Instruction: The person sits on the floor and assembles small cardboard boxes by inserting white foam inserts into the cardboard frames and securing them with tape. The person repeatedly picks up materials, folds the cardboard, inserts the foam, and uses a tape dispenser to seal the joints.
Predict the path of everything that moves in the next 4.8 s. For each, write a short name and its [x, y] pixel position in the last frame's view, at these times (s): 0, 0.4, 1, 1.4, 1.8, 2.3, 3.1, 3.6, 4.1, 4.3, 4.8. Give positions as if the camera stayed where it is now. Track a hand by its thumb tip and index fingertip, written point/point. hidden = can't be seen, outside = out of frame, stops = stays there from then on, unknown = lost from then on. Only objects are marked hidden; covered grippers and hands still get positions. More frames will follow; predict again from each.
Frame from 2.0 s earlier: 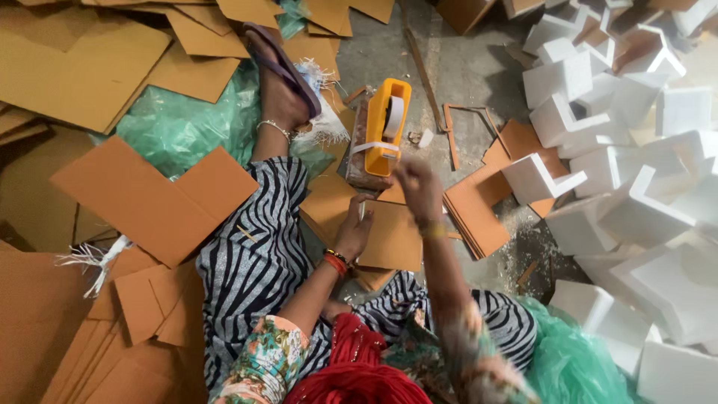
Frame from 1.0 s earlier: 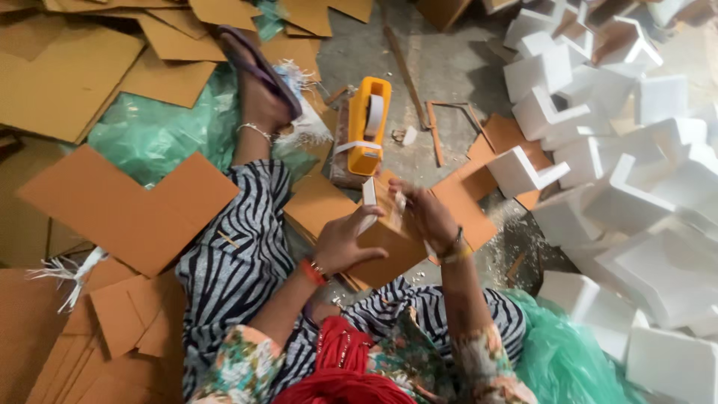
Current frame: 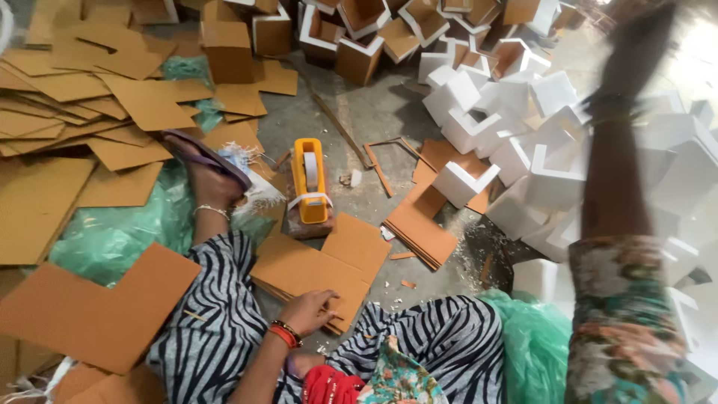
white foam corner piece: [462, 184] [462, 186] [373, 260] [336, 280] [340, 281] [342, 287] [324, 268] [338, 266] [339, 273] [338, 288] [313, 261]
orange L-shaped cardboard liner: [420, 224] [420, 224] [420, 224] [420, 224] [420, 224] [417, 210] [323, 303] [343, 282] [340, 304] [337, 316] [321, 292]
tan L-shaped cardboard sheet: [325, 267] [325, 267] [325, 267] [302, 266] [345, 252] [345, 252] [345, 252] [345, 252] [345, 252] [360, 264] [340, 261]
orange L-shaped cardboard liner: hidden hidden hidden hidden hidden hidden [379, 246] [379, 246] [386, 239] [375, 203] [375, 203]
left hand: [335, 316]/[335, 298] [332, 312]/[333, 297] [307, 294]/[285, 266] [296, 274]/[272, 252] [321, 289]/[311, 257] [320, 293]/[310, 257] [319, 284]/[316, 264] [326, 278]/[313, 252] [317, 287]/[315, 255] [317, 296]/[319, 263] [306, 274]/[282, 248]
right hand: [619, 38]/[606, 38] [456, 194]/[451, 186] [409, 254]/[416, 240] [346, 260]/[353, 243] [379, 244]/[381, 224] [413, 241]/[427, 213] [349, 327]/[324, 316] [339, 347]/[329, 306] [400, 284]/[402, 273] [394, 247]/[396, 248] [336, 250]/[336, 260]

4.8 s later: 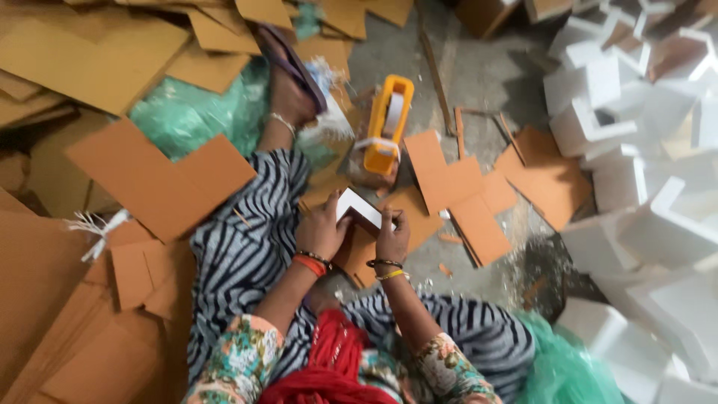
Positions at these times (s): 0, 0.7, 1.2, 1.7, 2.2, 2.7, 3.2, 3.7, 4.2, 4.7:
white foam corner piece: [361, 209] [356, 193] [364, 194] [374, 201] [360, 172] [359, 189] [371, 200] [373, 198] [373, 195] [390, 243]
orange L-shaped cardboard liner: [358, 241] [347, 225] [352, 228] [360, 231] [362, 203] [355, 218] [350, 234] [352, 234] [351, 231] [364, 259]
tan L-shaped cardboard sheet: [387, 219] hidden hidden hidden [352, 162] [332, 207] hidden hidden hidden [367, 215]
left hand: [350, 218]/[336, 184] [356, 198]/[348, 180] [340, 200]/[353, 182] [347, 206]/[363, 190] [332, 191]/[331, 168] [337, 182]/[347, 173] [363, 205]/[370, 189] [361, 200]/[372, 189] [357, 195]/[371, 190] [369, 234]/[386, 230]
right hand: [386, 206]/[382, 216] [395, 153]/[398, 163] [366, 215]/[383, 202] [389, 189]/[385, 191] [403, 202]/[403, 193] [388, 200]/[389, 180] [414, 150]/[408, 150] [380, 215]/[381, 230] [385, 159]/[379, 166] [401, 218]/[395, 212]

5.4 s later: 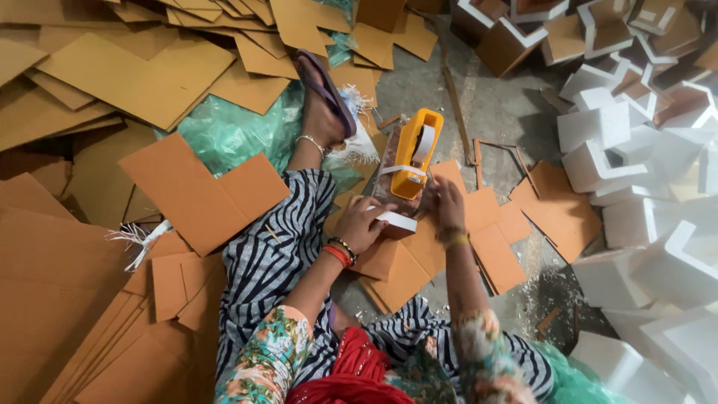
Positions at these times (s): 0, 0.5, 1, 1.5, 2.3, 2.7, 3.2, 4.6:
white foam corner piece: [396, 221] [395, 220] [398, 223] [407, 258] hidden hidden hidden [611, 108]
orange L-shaped cardboard liner: [378, 254] [382, 254] [381, 256] [384, 272] hidden hidden hidden hidden
tan L-shaped cardboard sheet: hidden hidden hidden [401, 235] [395, 246] [391, 249] [402, 258] [609, 84]
left hand: [384, 221]/[392, 205] [387, 222]/[392, 207] [383, 228]/[393, 213] [389, 251]/[408, 247] [380, 216]/[377, 206] [383, 217]/[386, 211] [401, 235]/[390, 215] [380, 292]/[384, 268]
right hand: [440, 180]/[432, 181] [406, 244]/[404, 257] [415, 194]/[405, 195] [416, 237]/[410, 226] [430, 163]/[426, 166] [406, 222]/[402, 232] [416, 202]/[423, 206] [676, 220]/[678, 224]

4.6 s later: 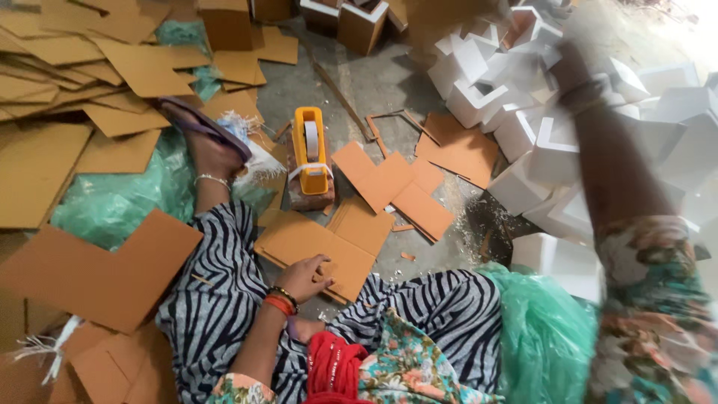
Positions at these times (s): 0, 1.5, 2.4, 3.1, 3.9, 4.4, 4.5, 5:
orange L-shaped cardboard liner: [374, 177] [374, 177] [374, 177] [377, 170] [362, 211] [349, 262] [347, 268] [338, 284]
white foam corner piece: hidden [382, 246] [353, 256] [355, 260] [346, 259] [358, 243] [357, 243] [341, 260]
tan L-shaped cardboard sheet: [331, 247] [319, 251] [354, 219] [354, 219] [354, 219] [354, 219] [354, 219] [360, 226]
left hand: [333, 284]/[329, 261] [300, 249]/[293, 247] [355, 257]/[322, 234] [336, 251]/[335, 215] [345, 246]/[331, 218] [343, 232]/[336, 221] [346, 258]/[334, 225] [321, 272]/[316, 233]
right hand: [540, 112]/[544, 115] [368, 229]/[368, 207] [357, 245]/[365, 228] [370, 198]/[378, 175] [380, 236]/[371, 219] [358, 317]/[339, 277] [358, 317]/[339, 281] [405, 212]/[391, 211]

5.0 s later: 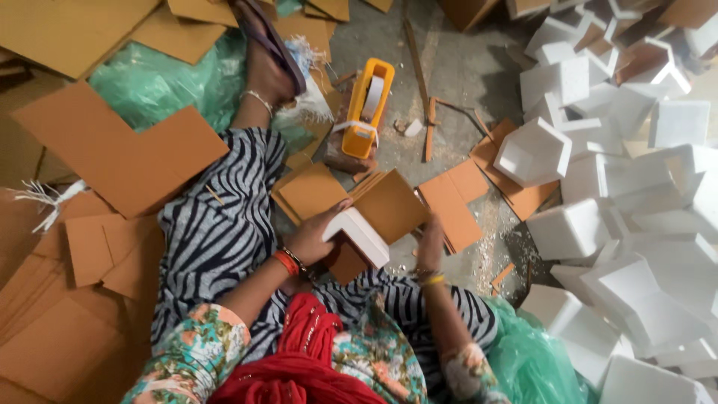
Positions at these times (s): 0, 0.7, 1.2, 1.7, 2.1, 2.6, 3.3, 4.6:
orange L-shaped cardboard liner: [348, 258] [332, 215] [335, 212] [336, 211] [349, 234] [335, 199] [333, 212] [343, 229]
white foam corner piece: [358, 235] [343, 180] [348, 178] [351, 178] [371, 224] [349, 166] [351, 180] [367, 207]
tan L-shaped cardboard sheet: [388, 209] hidden hidden hidden [354, 205] [328, 158] hidden hidden
left hand: [334, 237]/[345, 198] [337, 188]/[337, 169] [341, 184]/[341, 167] [326, 185]/[342, 164] [352, 212]/[368, 205] [298, 175]/[307, 162] [343, 187]/[347, 168] [346, 199]/[362, 195]
right hand: [439, 215]/[425, 208] [397, 137]/[390, 146] [367, 197]/[366, 211] [371, 140]/[364, 146] [385, 209]/[379, 207] [369, 185]/[384, 164] [381, 128]/[383, 144] [373, 199]/[365, 192]

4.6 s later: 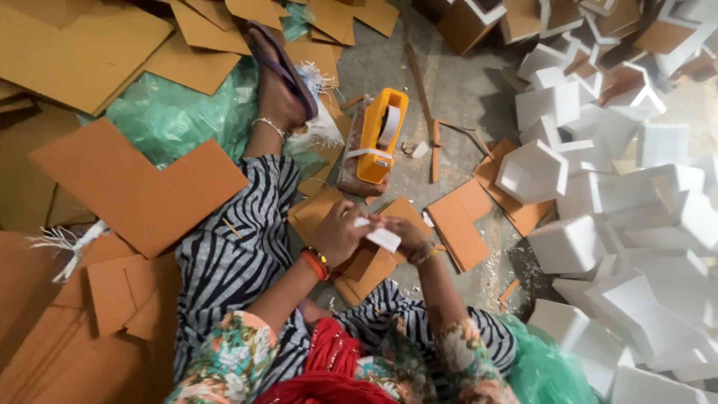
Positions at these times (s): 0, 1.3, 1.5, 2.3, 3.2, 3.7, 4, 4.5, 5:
white foam corner piece: [380, 236] [367, 215] [368, 216] [382, 255] [344, 215] [349, 215] [352, 214] [358, 214] [395, 272]
tan L-shaped cardboard sheet: hidden hidden hidden [363, 226] [369, 239] [373, 235] [376, 240] [383, 240] [389, 306]
left hand: [363, 231]/[379, 226] [355, 220]/[363, 203] [350, 221]/[363, 204] [365, 248]/[381, 242] [359, 229]/[349, 189] [357, 205]/[360, 196] [371, 213]/[361, 194] [381, 229]/[366, 198] [388, 328]/[416, 291]
right hand: [382, 225]/[374, 218] [374, 226]/[371, 239] [363, 228]/[381, 226] [381, 232]/[374, 230] [389, 152]/[391, 159] [373, 216]/[372, 217] [379, 209]/[382, 202] [375, 177]/[374, 192] [407, 264]/[408, 238]

